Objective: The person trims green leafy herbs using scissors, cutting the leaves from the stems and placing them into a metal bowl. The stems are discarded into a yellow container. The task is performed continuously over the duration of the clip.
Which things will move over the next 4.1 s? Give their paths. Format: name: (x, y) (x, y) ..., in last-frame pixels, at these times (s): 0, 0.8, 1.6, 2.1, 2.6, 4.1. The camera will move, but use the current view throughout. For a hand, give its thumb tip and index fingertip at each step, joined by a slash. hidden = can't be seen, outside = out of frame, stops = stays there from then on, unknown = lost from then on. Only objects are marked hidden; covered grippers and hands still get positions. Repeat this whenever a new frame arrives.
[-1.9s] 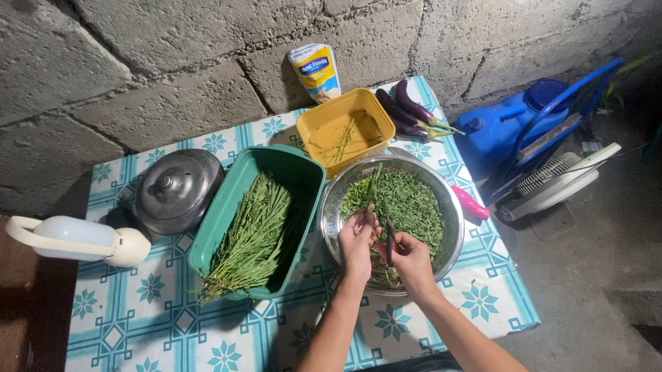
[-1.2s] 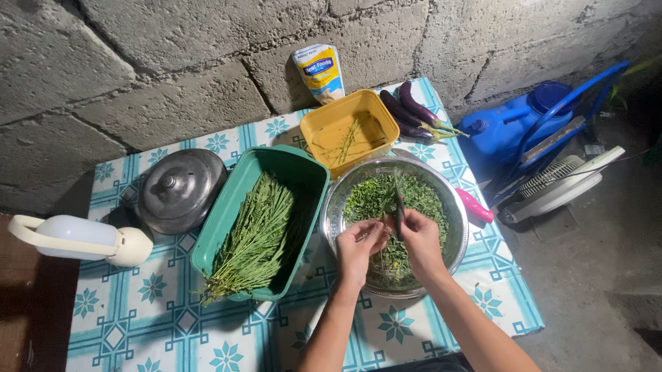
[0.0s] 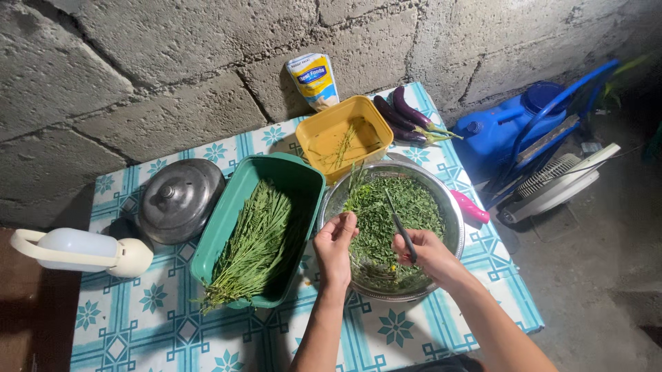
black and red handled scissors: (399, 225) (402, 226) (392, 233) (392, 232) (390, 230) (387, 232)
right hand: (394, 241)/(402, 250) (397, 238)/(408, 252) (387, 247)/(394, 257) stops

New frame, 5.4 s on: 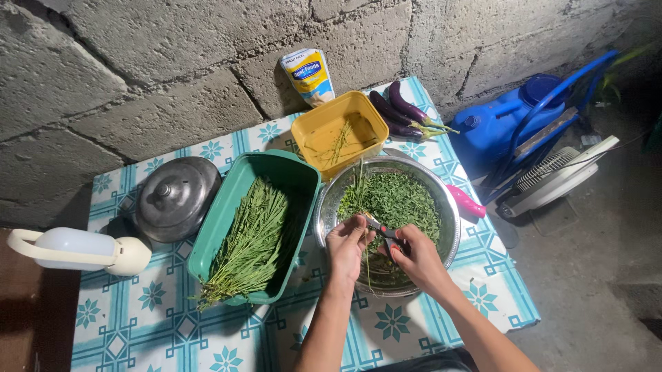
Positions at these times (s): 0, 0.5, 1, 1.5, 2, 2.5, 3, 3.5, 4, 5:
black and red handled scissors: (384, 230) (386, 232) (396, 213) (396, 211) (391, 227) (388, 231) (392, 227) (392, 225) (390, 226) (383, 227)
thin sprig of green herbs: (361, 212) (361, 211) (364, 215) (356, 212) (346, 205) (346, 205) (348, 202) (349, 201) (352, 205) (355, 204)
left hand: (363, 221)/(363, 220) (362, 218)/(359, 203) (360, 218)/(363, 213) (358, 217)/(360, 214) (349, 216)/(346, 215) (350, 217)/(347, 215) (352, 213)/(349, 212) (352, 213)/(349, 210) (356, 215)/(352, 212) (358, 214)/(354, 212)
right hand: (392, 251)/(398, 239) (396, 250)/(403, 242) (387, 225)/(390, 232) (383, 221)/(385, 224) (386, 243)/(391, 252) (384, 248)/(390, 256) (385, 241)/(394, 253) (383, 239)/(393, 252) (382, 239)/(391, 250) (377, 242)/(390, 254)

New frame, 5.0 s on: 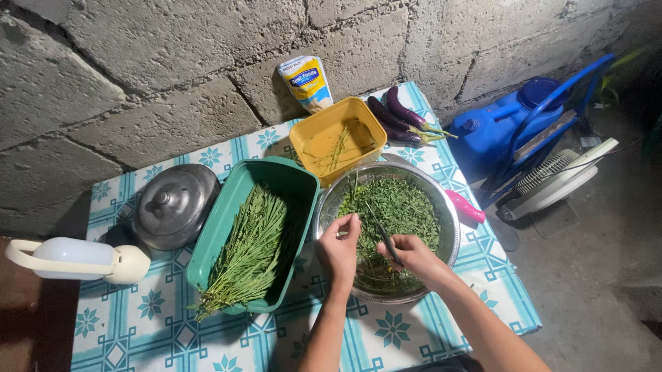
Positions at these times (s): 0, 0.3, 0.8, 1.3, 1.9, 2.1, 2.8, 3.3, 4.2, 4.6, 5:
black and red handled scissors: (382, 230) (379, 235) (380, 232) (383, 232) (402, 222) (397, 208) (405, 219) (399, 228) (396, 233) (391, 230) (387, 232)
thin sprig of green herbs: (354, 208) (357, 208) (361, 216) (362, 215) (367, 218) (375, 221) (376, 219) (365, 216) stops
left hand: (356, 217)/(353, 216) (358, 218)/(355, 217) (358, 221)/(362, 218) (360, 220)/(364, 217) (363, 224)/(366, 211) (372, 228)/(377, 217) (365, 220)/(369, 221) (357, 218)/(361, 218) stops
right hand: (376, 246)/(389, 258) (374, 250)/(386, 262) (377, 253)/(392, 254) (386, 251)/(400, 250) (391, 235)/(393, 238) (393, 219)/(384, 222) (394, 227)/(392, 227) (391, 241)/(400, 250) (390, 244)/(399, 254) (386, 245)/(399, 256) (382, 246)/(395, 257)

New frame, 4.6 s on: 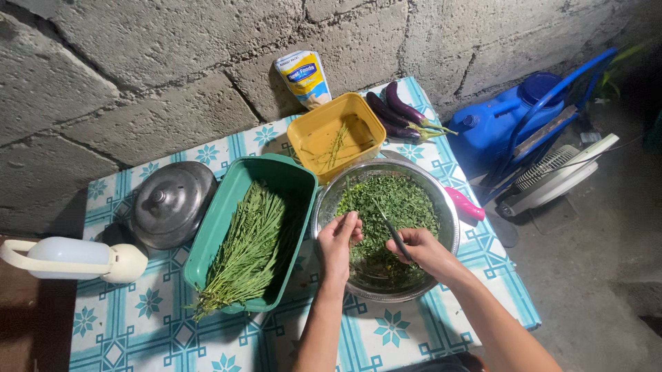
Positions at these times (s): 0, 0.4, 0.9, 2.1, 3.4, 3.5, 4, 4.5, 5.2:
black and red handled scissors: (391, 228) (386, 231) (385, 235) (382, 235) (398, 220) (401, 216) (393, 223) stops
thin sprig of green herbs: (360, 214) (361, 214) (362, 214) (363, 231) (363, 218) stops
right hand: (386, 244)/(398, 254) (382, 245)/(394, 256) (379, 249)/(389, 258) (378, 252)/(393, 263) (394, 234)/(410, 244) (397, 231)/(408, 241) (391, 239)/(407, 248) stops

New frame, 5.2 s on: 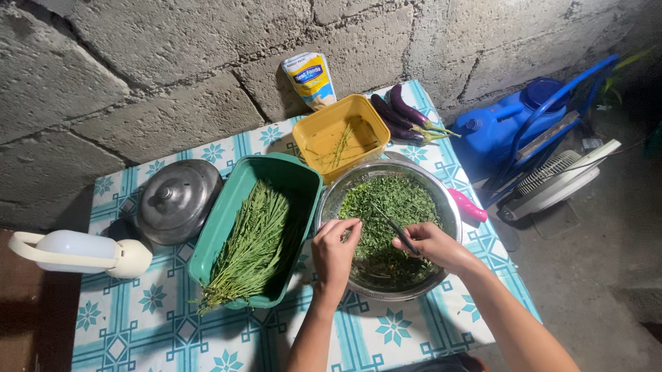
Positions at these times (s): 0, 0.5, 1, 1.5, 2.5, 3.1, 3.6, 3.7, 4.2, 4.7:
black and red handled scissors: (395, 227) (394, 230) (393, 230) (392, 230) (386, 232) (385, 229) (388, 225) (384, 213) (372, 154) (338, 191)
thin sprig of green herbs: (364, 219) (364, 220) (366, 218) (366, 217) (361, 215) (363, 202) (342, 191) (339, 183) hidden hidden
left hand: (359, 224)/(356, 219) (359, 225)/(357, 220) (362, 224)/(360, 219) (365, 222)/(362, 217) (368, 222)/(354, 202) (369, 204)/(359, 193) (350, 200)/(337, 189) (342, 205)/(329, 194) (324, 227)/(321, 218) (315, 217)/(312, 213)
right hand: (392, 243)/(409, 251) (391, 245)/(411, 252) (392, 246)/(412, 252) (391, 245)/(409, 252) (389, 251)/(409, 256) (381, 245)/(388, 254) (384, 242)/(390, 250) (380, 229)/(382, 235) (362, 159)/(357, 172) (348, 212)/(350, 203)

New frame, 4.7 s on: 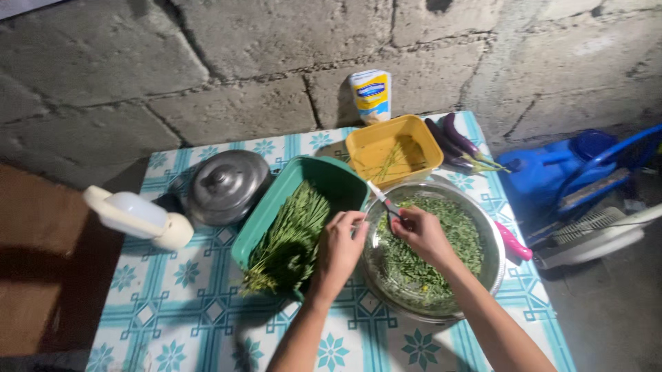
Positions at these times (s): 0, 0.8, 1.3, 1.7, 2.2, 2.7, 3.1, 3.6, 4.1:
black and red handled scissors: (387, 203) (341, 232) (350, 229) (338, 236) (339, 236) (361, 233) (413, 202) (416, 218) (433, 215)
leafy bunch of green herb sprigs: hidden hidden hidden (289, 240) (293, 220) (352, 217) (413, 196) stops
left hand: (364, 224)/(362, 219) (290, 255)/(284, 235) (267, 268)/(272, 246) (265, 271)/(264, 258) (260, 242)/(257, 236) (348, 255)/(345, 242) (355, 257)/(350, 240) (408, 243)/(408, 243) (409, 240)/(410, 239)
right hand: (394, 225)/(396, 217) (350, 249)/(355, 248) (357, 248)/(360, 241) (348, 255)/(349, 248) (346, 262)/(344, 254) (356, 249)/(353, 248) (405, 218)/(401, 220) (413, 233)/(409, 235) (424, 233)/(423, 236)

